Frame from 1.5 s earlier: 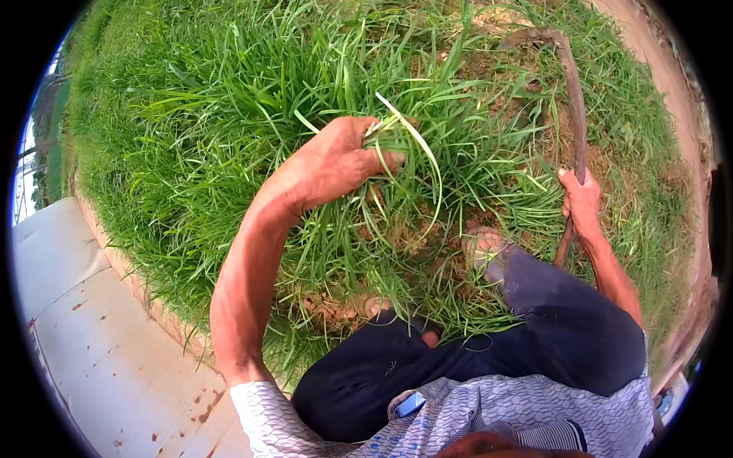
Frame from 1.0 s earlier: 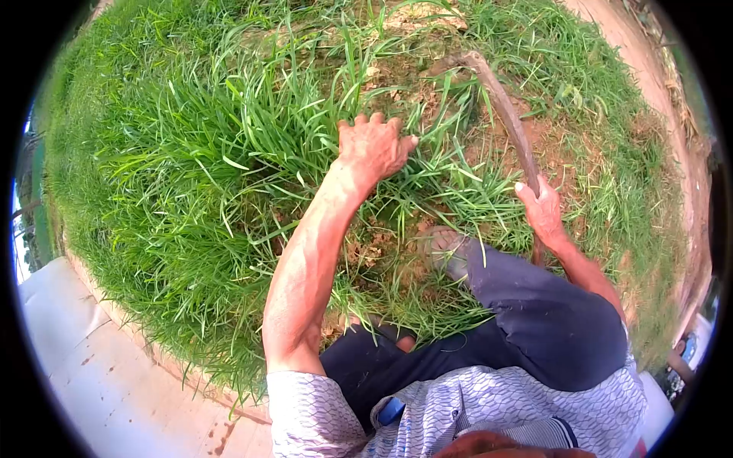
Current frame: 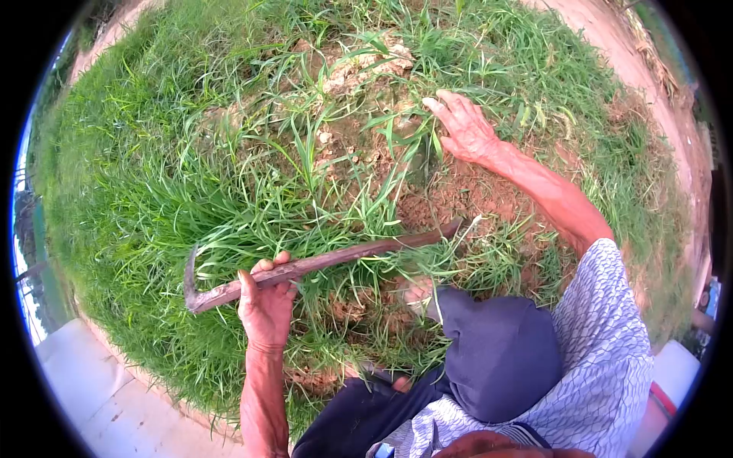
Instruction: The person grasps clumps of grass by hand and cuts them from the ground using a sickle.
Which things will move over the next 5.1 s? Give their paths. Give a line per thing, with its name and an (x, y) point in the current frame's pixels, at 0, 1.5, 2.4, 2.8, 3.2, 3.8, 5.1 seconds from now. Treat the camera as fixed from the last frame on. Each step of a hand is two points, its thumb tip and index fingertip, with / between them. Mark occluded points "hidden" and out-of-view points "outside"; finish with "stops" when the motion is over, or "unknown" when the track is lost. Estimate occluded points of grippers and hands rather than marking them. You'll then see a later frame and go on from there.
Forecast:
sickle with long wooden handle: (315, 263) (319, 313) (290, 328) (274, 408) outside hidden (120, 155)
small bunch of pale leafy weeds: (441, 132) (506, 123) (395, 263) (456, 263) hidden hidden hidden
left hand: (236, 274)/(266, 266) (231, 331)/(253, 328) (231, 341)/(251, 336) (212, 417)/(231, 419) unknown
right hand: (445, 134)/(434, 100) (492, 114)/(507, 84) (404, 271)/(434, 280) (524, 255)/(559, 233) unknown

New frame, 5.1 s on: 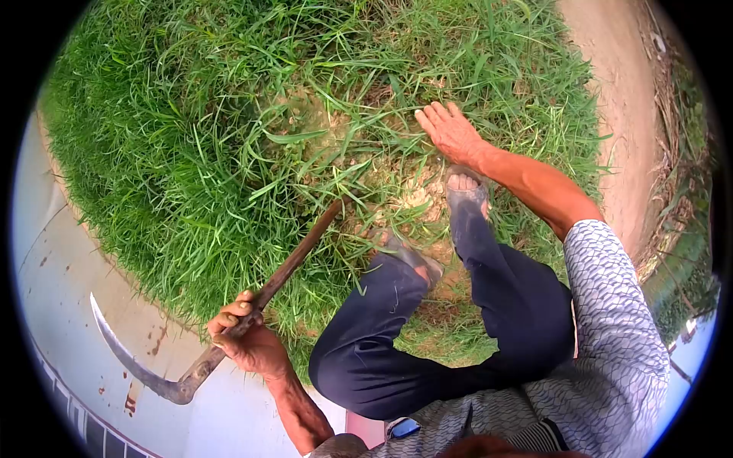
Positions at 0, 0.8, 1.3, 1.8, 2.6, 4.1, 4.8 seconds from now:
sickle with long wooden handle: (254, 307) (228, 246) (236, 264) (246, 253) (243, 221) (245, 254) (234, 246)
bunch of long broad-leaved grass: (481, 97) (604, 190) (604, 102) (563, 117) (604, 133) (622, 86) (528, 97)
left hand: (213, 341)/(233, 321) (164, 260)/(192, 253) (168, 284)/(193, 277) (170, 272)/(196, 269) (163, 213)/(191, 220) (177, 265)/(200, 265) (168, 252)/(200, 254)
right hand: (439, 131)/(420, 109) (599, 191)/(600, 208) (595, 106)/(598, 123) (544, 128)/(539, 125) (599, 133)/(610, 123) (612, 95)/(613, 96) (528, 120)/(536, 127)

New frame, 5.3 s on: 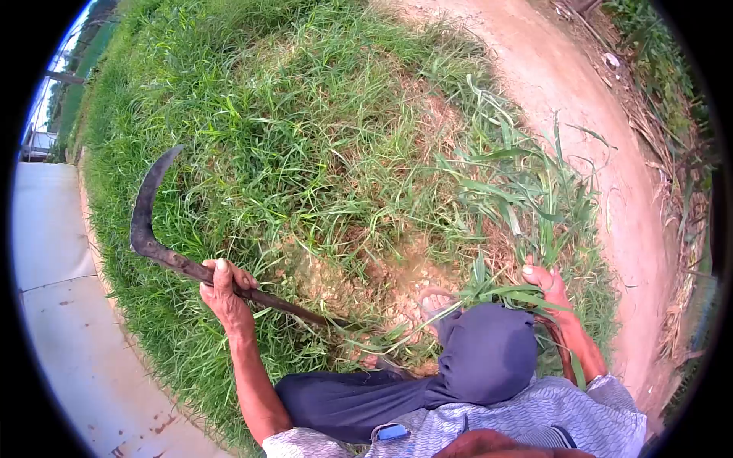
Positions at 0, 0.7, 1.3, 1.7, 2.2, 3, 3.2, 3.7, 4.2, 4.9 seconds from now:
sickle with long wooden handle: (206, 275) (209, 270) (229, 298) (215, 294) (206, 334) (238, 401) (236, 398) (199, 307) (336, 190) (333, 188)
bunch of long broad-leaved grass: (533, 246) (541, 83) (482, 183) hidden hidden hidden hidden hidden hidden hidden
tuft of dry grass: hidden hidden hidden hidden hidden (369, 206) (388, 211) (338, 227) (338, 227) hidden
left hand: (219, 260)/(225, 270) (221, 254)/(227, 267) (199, 273)/(214, 288) (189, 272)/(205, 284) (188, 323)/(205, 330) (210, 409)/(227, 408) (206, 403)/(223, 403) (256, 299)/(243, 297) (341, 305)/(330, 297) (342, 319)/(329, 312)
right hand: (524, 268)/(518, 271) (569, 24)/(543, 2) (472, 200)/(486, 197) (500, 342)/(496, 334) (355, 236)/(353, 232) (396, 218)/(399, 215) (418, 230)/(419, 226) (329, 331)/(310, 297) (390, 244)/(400, 256) (379, 234)/(390, 242)

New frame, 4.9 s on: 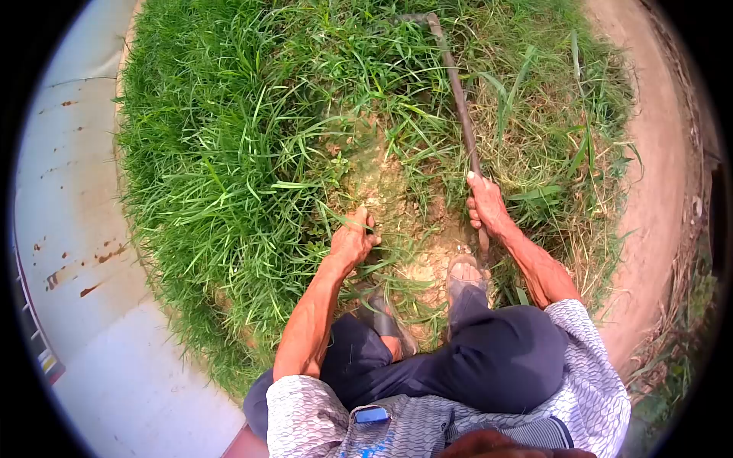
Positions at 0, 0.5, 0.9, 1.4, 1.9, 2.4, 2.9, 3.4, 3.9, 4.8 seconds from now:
sickle with long wooden handle: (460, 101) (448, 117) (452, 108) (454, 126) (469, 163) (440, 131) (411, 93) (428, 117) (434, 173) (424, 87)
left hand: (376, 239)/(367, 224) (372, 217)/(370, 225) (377, 233)/(366, 223) (365, 218)/(366, 224) (376, 239)/(368, 224) (373, 227)/(366, 228) (373, 223)/(366, 226) (374, 230)/(365, 224) (370, 220)/(368, 222) (373, 240)/(366, 223)
right hand: (477, 180)/(478, 194) (467, 192)/(469, 206) (473, 184)/(477, 201) (477, 208)/(481, 226) (491, 247)/(492, 260) (464, 222)/(474, 230) (438, 181)/(450, 188) (456, 208)/(468, 216) (477, 259)/(488, 258) (448, 183)/(456, 196)

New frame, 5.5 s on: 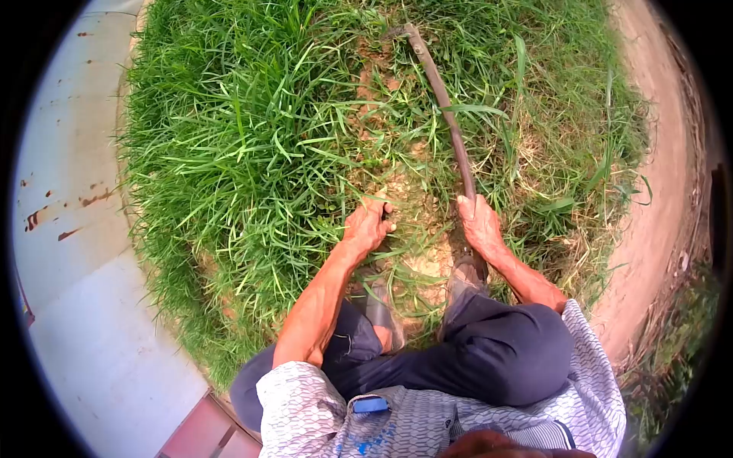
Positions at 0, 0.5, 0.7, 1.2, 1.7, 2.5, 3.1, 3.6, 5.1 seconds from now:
sickle with long wooden handle: (446, 105) (461, 148) (491, 149) (516, 144) (514, 146) (513, 146) (526, 119) (443, 116) (447, 131)
left hand: (386, 203)/(384, 208) (388, 218)/(383, 204) (392, 220)/(388, 207) (353, 76)/(346, 67) (339, 69)/(342, 68) (344, 45)/(343, 43) (332, 46)/(326, 39) (344, 80)/(334, 73) (360, 152)/(354, 148)
right hand: (460, 198)/(470, 207) (481, 249)/(485, 259) (504, 261)/(505, 270) (506, 242)/(503, 254) (505, 242)/(502, 255) (506, 243)/(504, 257) (510, 240)/(514, 245) (464, 212)/(473, 219) (466, 228)/(475, 233)

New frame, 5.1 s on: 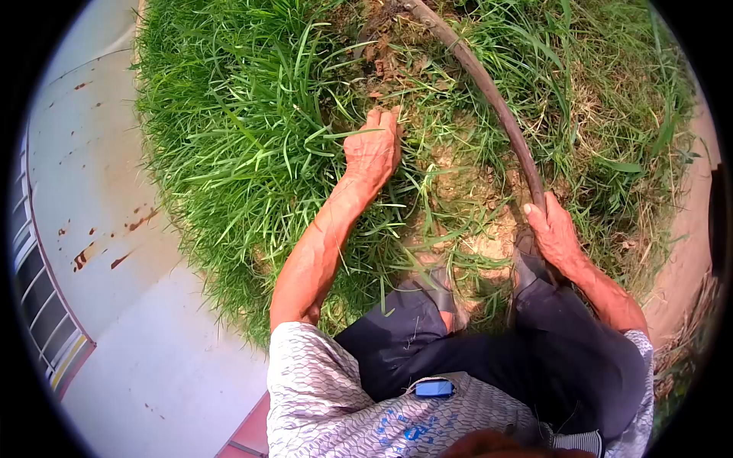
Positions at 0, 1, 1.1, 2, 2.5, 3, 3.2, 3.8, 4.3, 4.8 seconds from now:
sickle with long wooden handle: (490, 92) (498, 142) (508, 148) (498, 172) (542, 178) (543, 169) (524, 148) (504, 175) (548, 207) (552, 219)
handful of short green grass: hidden (378, 130) (381, 144) (390, 184) (432, 173) (439, 227) (406, 214) (425, 237) (431, 219) (464, 239)
left hand: (395, 129)/(388, 127) (377, 145)/(362, 141) (364, 152)/(361, 150) (382, 197)/(371, 192) (433, 193)/(421, 178) (422, 245)/(419, 237) (388, 229)/(388, 214) (414, 248)/(402, 240) (430, 232)/(417, 225) (457, 252)/(449, 252)
right hand: (527, 206)/(537, 209) (548, 255)/(555, 248) (552, 260)/(559, 253) (553, 276)/(562, 273) (575, 292)/(583, 289) (568, 287)/(577, 282) (556, 277)/(562, 276) (554, 279)/(561, 275) (580, 305)/(588, 302) (561, 288)/(571, 282)

